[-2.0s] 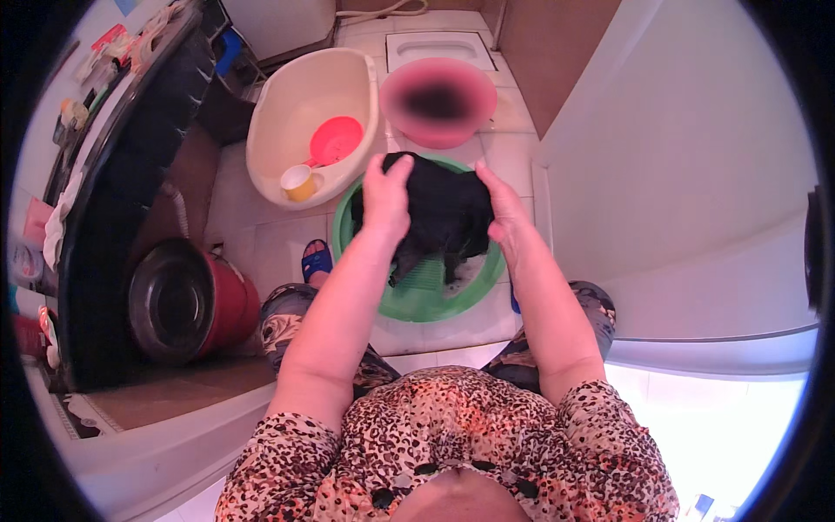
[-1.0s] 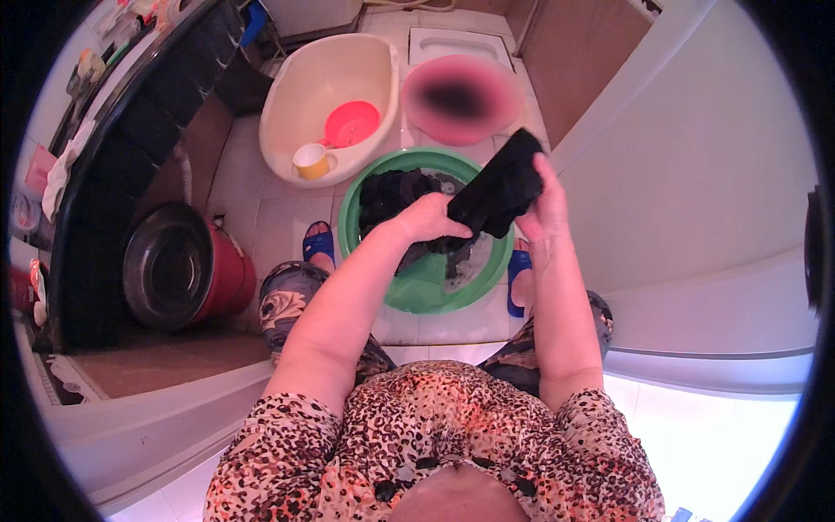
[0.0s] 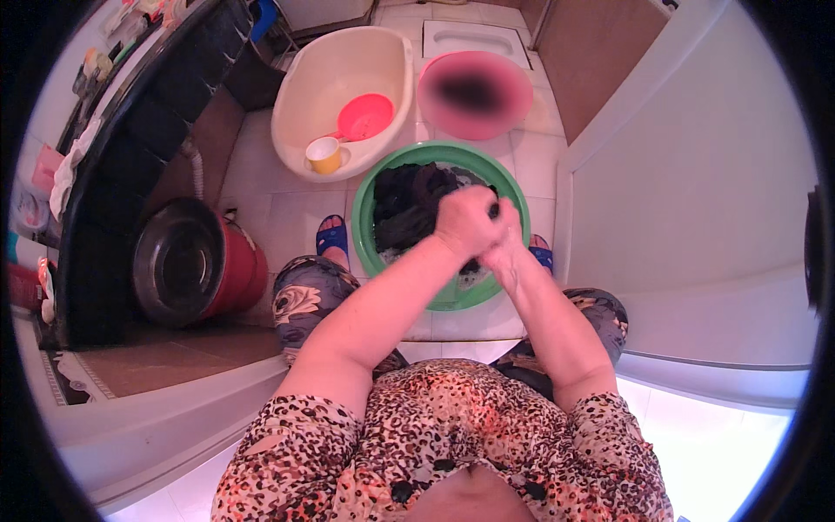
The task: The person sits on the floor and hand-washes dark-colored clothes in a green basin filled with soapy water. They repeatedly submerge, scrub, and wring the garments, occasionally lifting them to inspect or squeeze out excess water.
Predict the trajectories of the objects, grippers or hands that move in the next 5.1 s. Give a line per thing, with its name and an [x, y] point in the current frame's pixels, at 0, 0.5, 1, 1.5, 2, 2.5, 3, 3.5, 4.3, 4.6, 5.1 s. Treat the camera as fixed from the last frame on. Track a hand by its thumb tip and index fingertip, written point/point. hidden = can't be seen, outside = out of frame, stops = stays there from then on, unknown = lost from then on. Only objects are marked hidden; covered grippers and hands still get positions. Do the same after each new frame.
black garment: [480, 235] [467, 235] [460, 218] [491, 205] [484, 201] [482, 208] [482, 187] [476, 212] [482, 202] [495, 194] [470, 188]
left hand: [512, 204]/[493, 210] [474, 169]/[457, 183] [489, 191]/[479, 180] [453, 181]/[448, 184] [436, 158]/[425, 156] [447, 153]/[441, 152] [419, 147]/[413, 141] [414, 164]/[417, 163] [407, 152]/[422, 152] [421, 177]/[420, 174] [432, 138]/[430, 120]
right hand: [494, 197]/[477, 193] [482, 201]/[460, 202] [481, 201]/[477, 194] [543, 161]/[534, 164] [518, 190]/[513, 173] [541, 162]/[525, 167] [528, 164]/[517, 167] [506, 192]/[505, 183] [538, 167]/[531, 179] [546, 163]/[541, 164] [522, 171]/[517, 159]

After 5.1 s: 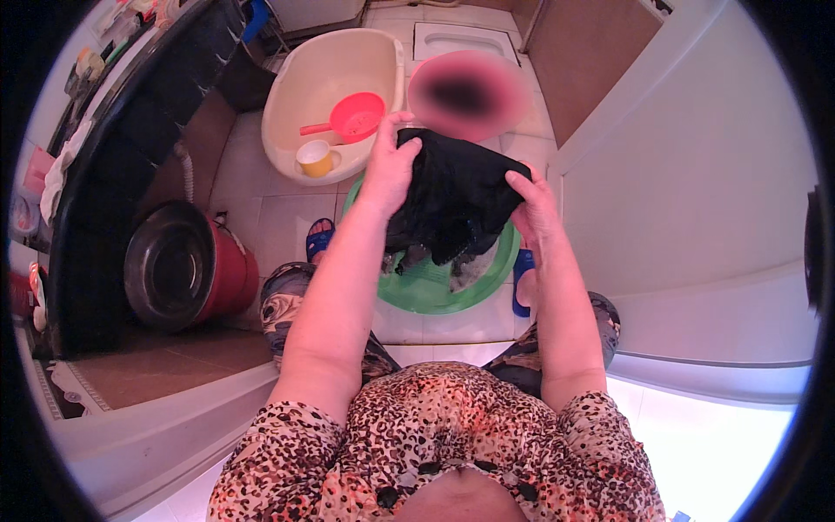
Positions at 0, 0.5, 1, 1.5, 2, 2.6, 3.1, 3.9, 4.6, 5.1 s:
black garment: [457, 191] [455, 252] [460, 241] [485, 195] [481, 191] [461, 248] [455, 234] [492, 228] [463, 232] [449, 235]
left hand: [418, 141]/[416, 123] [464, 181]/[460, 197] [464, 169]/[458, 182] [482, 224]/[480, 198] [440, 174]/[449, 167] [491, 199]/[477, 210] [456, 168]/[447, 184] [491, 179]/[479, 181] [470, 177]/[463, 188] [474, 164]/[466, 180]
right hand: [510, 173]/[504, 161] [471, 187]/[454, 192] [470, 184]/[453, 193] [497, 180]/[489, 181] [575, 144]/[546, 145] [477, 190]/[460, 190] [467, 187]/[447, 198] [506, 177]/[485, 178] [478, 186]/[461, 191] [464, 192]/[459, 196]

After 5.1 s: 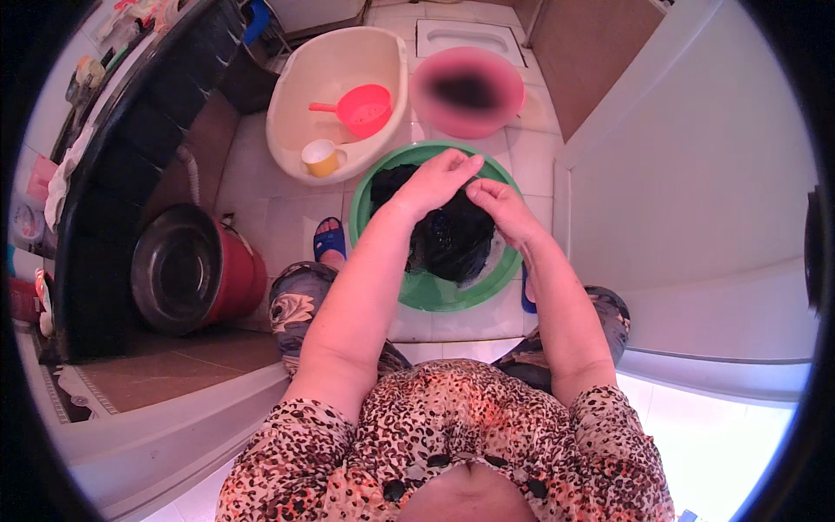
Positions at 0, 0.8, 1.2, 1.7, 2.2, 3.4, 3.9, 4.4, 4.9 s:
black garment: [455, 232] [499, 244] [473, 262] [463, 232] [472, 216] [479, 212] [467, 200] [484, 212] [476, 201]
left hand: [479, 160]/[471, 176] [519, 199]/[505, 188] [495, 192]/[483, 208] [457, 154]/[449, 177] [471, 174]/[463, 192] [483, 188]/[475, 194] [443, 149]/[445, 156] [440, 183]/[436, 164] [453, 148]/[448, 152]
right hand: [470, 189]/[465, 193] [505, 176]/[492, 181] [488, 186]/[479, 197] [464, 200]/[452, 211] [483, 181]/[472, 176] [493, 178]/[490, 161] [497, 178]/[492, 167] [532, 188]/[536, 175] [534, 162]/[518, 162]

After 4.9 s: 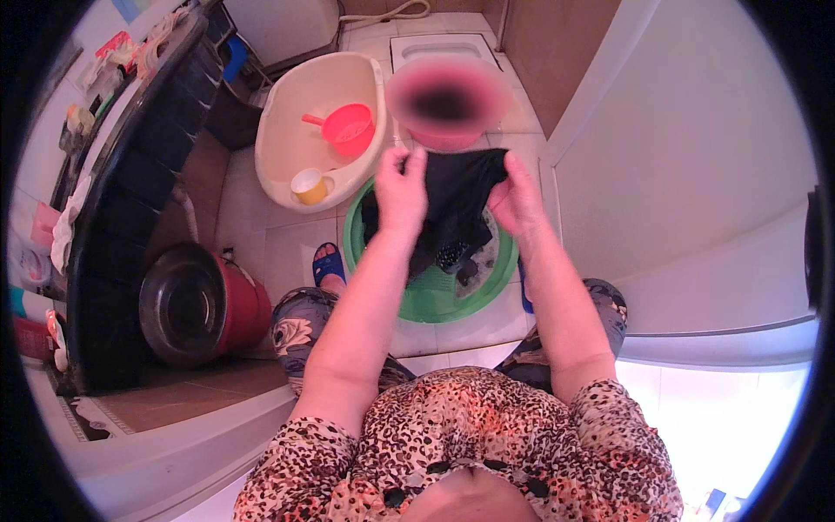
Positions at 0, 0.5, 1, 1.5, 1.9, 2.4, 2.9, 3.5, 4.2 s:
black garment: [454, 202] [455, 269] [451, 250] [464, 245] [470, 250] [468, 228] [442, 225] [464, 287] [461, 248]
left hand: [425, 154]/[421, 159] [462, 201]/[456, 209] [446, 200]/[443, 208] [463, 237]/[471, 219] [453, 242]/[451, 231] [418, 256]/[407, 240] [398, 170]/[410, 175] [489, 226]/[481, 239] [458, 259]/[459, 243]
right hand: [508, 157]/[492, 159] [456, 203]/[436, 211] [466, 181]/[459, 192] [459, 192]/[460, 194] [467, 223]/[472, 216] [514, 157]/[492, 168] [486, 194]/[470, 192] [471, 210]/[454, 220] [457, 207]/[449, 200]

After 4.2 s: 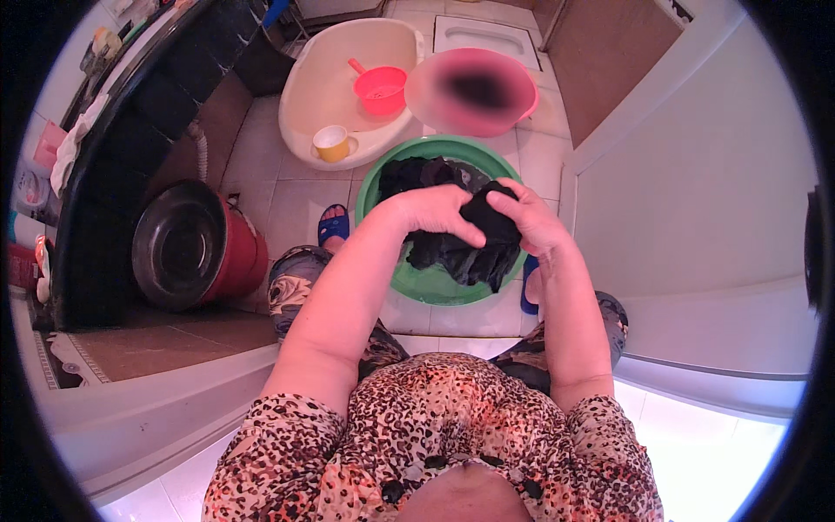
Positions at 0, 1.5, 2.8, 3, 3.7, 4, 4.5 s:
black garment: [483, 235] [472, 248] [475, 246] [478, 243] [478, 265] [478, 268] [465, 275]
left hand: [478, 246]/[480, 229] [492, 198]/[477, 197] [482, 201]/[474, 206] [494, 199]/[492, 196] [493, 241]/[490, 242] [494, 275]/[490, 273] [490, 241]/[481, 244]
right hand: [489, 192]/[480, 183] [486, 191]/[471, 195] [497, 244]/[486, 242] [481, 253]/[474, 258] [495, 253]/[476, 251] [487, 255]/[474, 252] [474, 252]/[462, 249]

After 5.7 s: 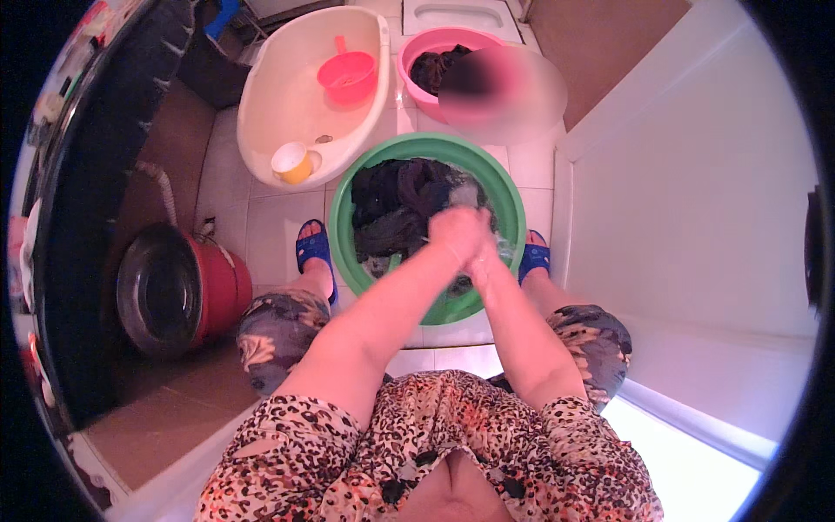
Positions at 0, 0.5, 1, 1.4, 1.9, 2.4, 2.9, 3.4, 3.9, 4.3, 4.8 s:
black garment: [465, 251] [421, 229] [438, 224] [484, 252] [469, 278] [452, 227] [422, 198] [475, 271] [456, 251] [455, 262] [437, 209]
left hand: [486, 213]/[472, 226] [406, 170]/[416, 186] [392, 191]/[387, 174] [525, 301]/[516, 283] [497, 238]/[485, 240] [455, 191]/[453, 183] [385, 139]/[381, 126] [504, 240]/[486, 242] [459, 187]/[444, 195] [475, 237]/[463, 213] [427, 151]/[420, 155]
right hand: [465, 214]/[450, 216] [438, 201]/[429, 199] [509, 189]/[494, 186] [493, 190]/[474, 202] [468, 199]/[447, 203] [500, 179]/[477, 193] [461, 203]/[457, 192] [485, 201]/[463, 207] [468, 197]/[454, 207] [485, 187]/[456, 195] [477, 195]/[471, 201]

